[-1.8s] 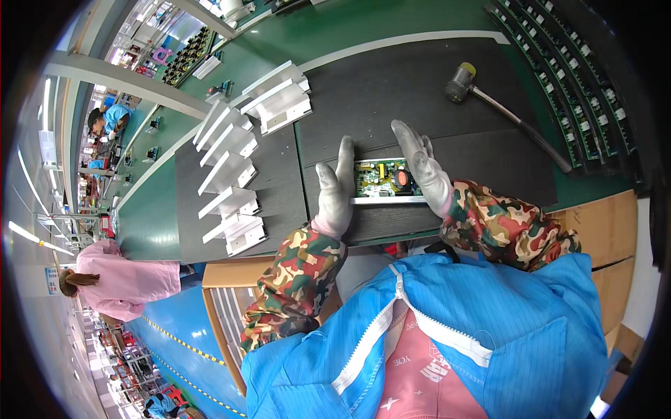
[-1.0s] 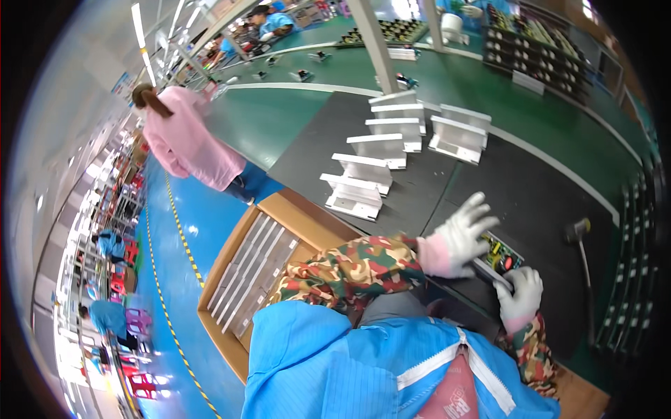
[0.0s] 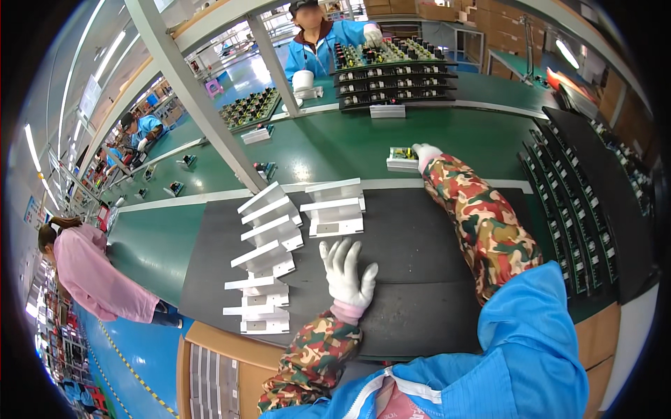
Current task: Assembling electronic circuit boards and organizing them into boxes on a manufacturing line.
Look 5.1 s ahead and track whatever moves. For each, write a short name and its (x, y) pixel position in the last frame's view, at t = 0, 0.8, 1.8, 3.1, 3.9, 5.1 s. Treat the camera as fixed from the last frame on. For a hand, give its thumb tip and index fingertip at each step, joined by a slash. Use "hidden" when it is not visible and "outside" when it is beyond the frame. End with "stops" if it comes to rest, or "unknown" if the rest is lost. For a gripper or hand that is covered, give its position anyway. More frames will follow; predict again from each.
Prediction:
circuit board in aluminium housing: (405, 159) (370, 167) stops
aluminium housing: (333, 218) (314, 242) (428, 280) (412, 298) hidden (408, 310)
green circuit board: hidden hidden hidden hidden (447, 313) (427, 308)
left hand: (375, 266)/(357, 244) (319, 270)/(293, 253) (354, 259)/(329, 238) (427, 294)/(424, 274) unknown
right hand: (420, 163)/(414, 148) (335, 226)/(334, 218) (629, 195)/(638, 188) unknown

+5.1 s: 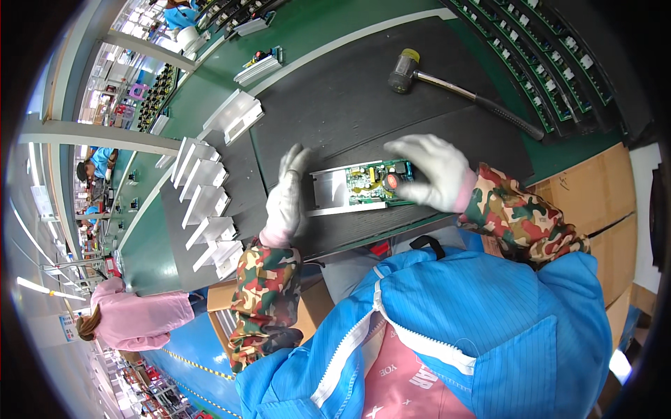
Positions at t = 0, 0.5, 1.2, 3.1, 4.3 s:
aluminium housing: (348, 190) (366, 194) (370, 193) (320, 71) (320, 71)
green circuit board: (379, 180) (381, 186) (369, 184) (320, 61) (320, 61)
aluminium housing: (221, 257) (221, 257) (221, 257) (327, 181) (341, 182)
left hand: (293, 176)/(307, 153) (289, 184)/(326, 157) (352, 219)/(347, 203) (340, 190)/(309, 157) (355, 185)/(327, 159)
right hand: (396, 193)/(396, 153) (390, 181)/(384, 134) (394, 218)/(402, 195) outside unknown

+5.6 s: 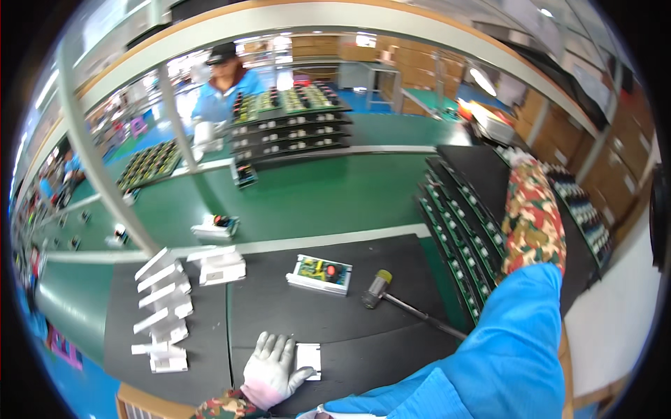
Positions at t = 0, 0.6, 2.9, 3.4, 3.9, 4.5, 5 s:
right hand: (502, 161)/(506, 151) (509, 160)/(514, 160) (348, 382)/(351, 372) (351, 393)/(348, 353) (350, 393)/(343, 360) (351, 393)/(344, 361) unknown

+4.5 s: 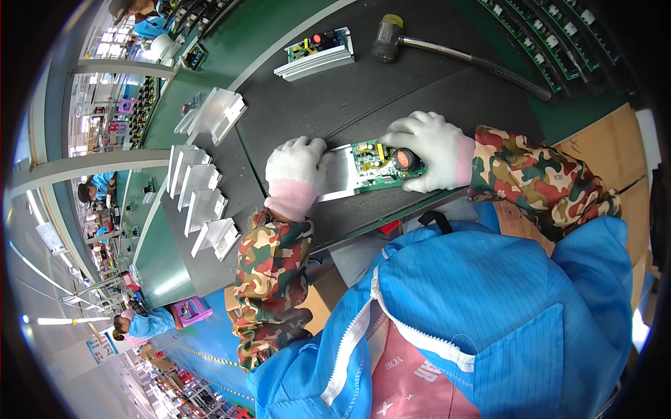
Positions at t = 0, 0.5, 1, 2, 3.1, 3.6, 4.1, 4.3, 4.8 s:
green circuit board: (387, 164) (390, 167) (392, 169) (340, 140) (311, 133) (320, 142) (324, 161) (319, 145) (325, 162)
rubber mallet with yellow tip: (442, 50) (442, 50) (442, 50) hidden (437, 44) (321, 78) (338, 137) (303, 63) (342, 151)
left hand: (327, 155)/(319, 153) (330, 160)/(320, 157) (333, 159)/(325, 157) (347, 193)/(321, 124) (352, 205)/(345, 176) (352, 203)/(344, 185) (351, 205)/(343, 188) (351, 205)/(341, 189) (354, 204)/(344, 173)

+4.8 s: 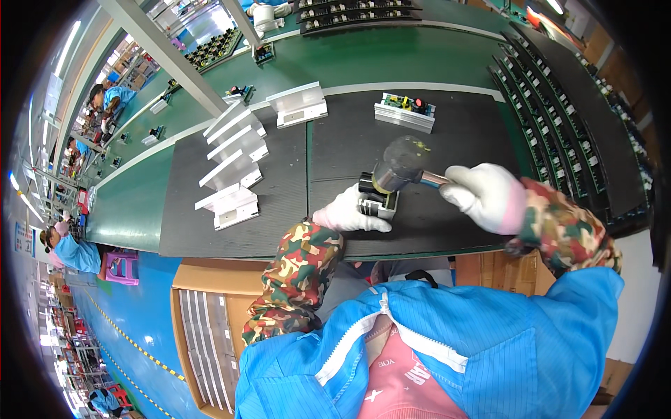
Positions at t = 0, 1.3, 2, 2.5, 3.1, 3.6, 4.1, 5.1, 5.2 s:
aluminium housing: (382, 202) (377, 199) (378, 201) (390, 200) (383, 206) (392, 198) (389, 186) (386, 205) (386, 205)
green circuit board: (381, 190) (378, 191) (378, 193) (392, 195) (383, 199) (393, 179) (393, 166) (385, 199) (385, 199)
rubber mallet with yellow tip: (434, 180) (424, 175) (423, 182) (489, 126) (495, 149) stops
left hand: (388, 231)/(388, 205) (388, 232)/(388, 192) (390, 233)/(389, 185) (383, 225)/(392, 169) (358, 225)/(360, 210) (381, 208)/(377, 187) (382, 191)/(377, 178) (337, 157)/(321, 137) (335, 157)/(320, 138)
right hand: (443, 190)/(452, 188) (434, 185)/(447, 189) (431, 194)/(447, 193) (489, 137)/(499, 138) (430, 212)/(434, 194) (408, 195)/(408, 193) (404, 172)/(403, 174) (408, 123)/(404, 100) (405, 119)/(401, 97)

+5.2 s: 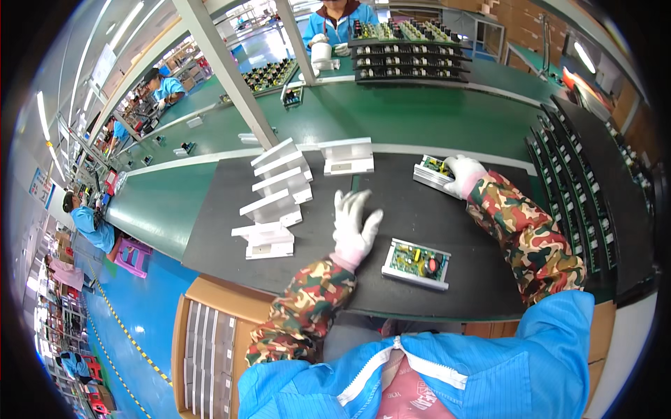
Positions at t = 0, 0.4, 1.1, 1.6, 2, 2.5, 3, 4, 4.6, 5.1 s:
aluminium housing: (437, 179) (401, 135) hidden hidden (404, 140) (375, 133) stops
green circuit board: (439, 168) (401, 126) hidden hidden (406, 132) (375, 124) stops
black foam tray sheet: (610, 180) (610, 180) (610, 180) (610, 180) (610, 180) (610, 180) (610, 180) (615, 199) (567, 246) (509, 306)
green circuit board: hidden hidden hidden hidden hidden hidden (637, 156) (625, 153) (569, 128) (472, 206)
green circuit board: hidden hidden hidden hidden hidden hidden (648, 182) (639, 180) (603, 167) (516, 221)
left hand: (380, 216)/(369, 195) (379, 216)/(372, 197) (361, 211)/(353, 193) (367, 206)/(362, 192) (368, 210)/(363, 195) (376, 202)/(361, 182) (338, 202)/(322, 186) (342, 197)/(328, 183) (341, 195)/(328, 184) (330, 195)/(320, 187)
right hand: (446, 187)/(446, 164) (410, 137)/(405, 128) (380, 158)/(378, 140) (428, 286)/(422, 260) (420, 151)/(416, 135) (369, 146)/(367, 136) (465, 202)/(482, 147) (636, 266)/(632, 261) (599, 369)/(597, 347) (568, 398)/(565, 369)

